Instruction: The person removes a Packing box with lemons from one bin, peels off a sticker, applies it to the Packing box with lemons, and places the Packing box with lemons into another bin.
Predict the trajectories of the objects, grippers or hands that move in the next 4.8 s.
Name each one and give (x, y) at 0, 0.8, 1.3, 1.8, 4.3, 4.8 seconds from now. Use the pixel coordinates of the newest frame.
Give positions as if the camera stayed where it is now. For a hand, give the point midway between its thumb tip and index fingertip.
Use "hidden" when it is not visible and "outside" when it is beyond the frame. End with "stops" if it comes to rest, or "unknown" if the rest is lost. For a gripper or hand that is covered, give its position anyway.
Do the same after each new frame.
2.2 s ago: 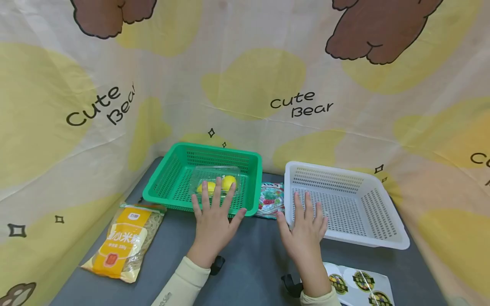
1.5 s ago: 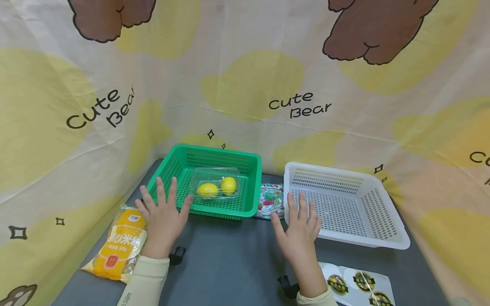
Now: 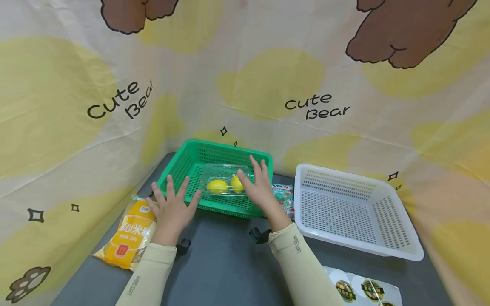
clear plastic box with two lemons: (226, 181) (225, 182) (225, 182) (224, 180) hidden (259, 276)
right hand: (242, 164) (232, 169) (230, 173) (230, 173) unknown

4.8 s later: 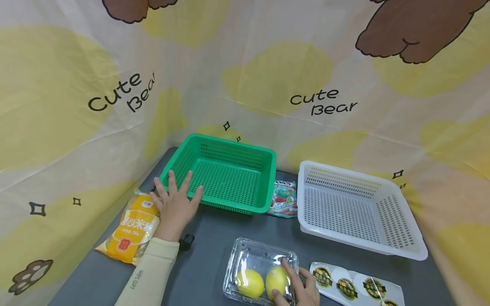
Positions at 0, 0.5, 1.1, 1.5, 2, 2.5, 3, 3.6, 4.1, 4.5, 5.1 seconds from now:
round black and gold sticker: (347, 288) (347, 288) (347, 288) (347, 288) (347, 288) (347, 288) (348, 288) (345, 287) (343, 288) (346, 291) (352, 297)
left hand: (192, 179) (191, 178) (279, 227) (350, 291) (347, 303) (339, 304) outside unknown
right hand: (276, 276) (275, 274) (304, 271) (352, 274) (360, 276) (350, 279) (348, 283) (345, 287) (346, 291) (348, 295) (355, 297)

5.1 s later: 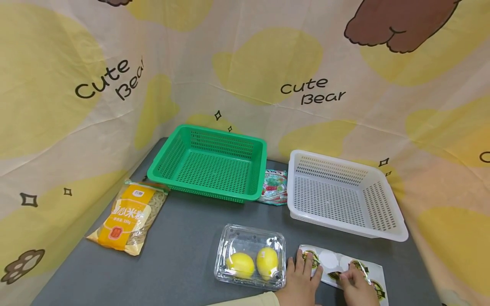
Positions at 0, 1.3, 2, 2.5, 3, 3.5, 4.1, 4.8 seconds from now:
round black and gold sticker: (336, 277) (343, 263) (269, 248) (253, 252) stops
left hand: (322, 288) (297, 262) (254, 254) (243, 257) (242, 258) (244, 239) (238, 233) (236, 234)
right hand: (340, 278) (346, 262) (273, 246) (256, 250) (253, 254) (255, 247) (268, 236) (272, 237)

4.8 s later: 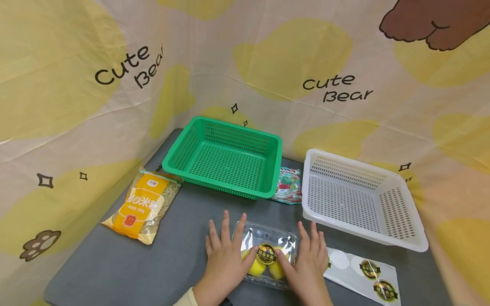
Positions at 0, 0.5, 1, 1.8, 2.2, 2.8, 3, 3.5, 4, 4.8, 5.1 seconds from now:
clear plastic box with two lemons: (264, 255) (264, 255) (264, 255) (265, 255) (267, 255) (277, 253) (286, 247) (342, 209) (357, 194) (350, 202) (349, 204)
round black and gold sticker: (266, 254) (266, 254) (266, 254) (267, 254) (267, 254) (277, 253) (286, 247) (342, 209) (361, 191) (352, 200) (352, 202)
left hand: (249, 232) (252, 233) (253, 233) (254, 234) (255, 234) (263, 231) (271, 225) (324, 185) (346, 172) (337, 183) (336, 184)
right hand: (285, 237) (286, 238) (304, 231) (382, 221) (381, 223) (379, 223) (380, 224) (379, 225) (383, 223) stops

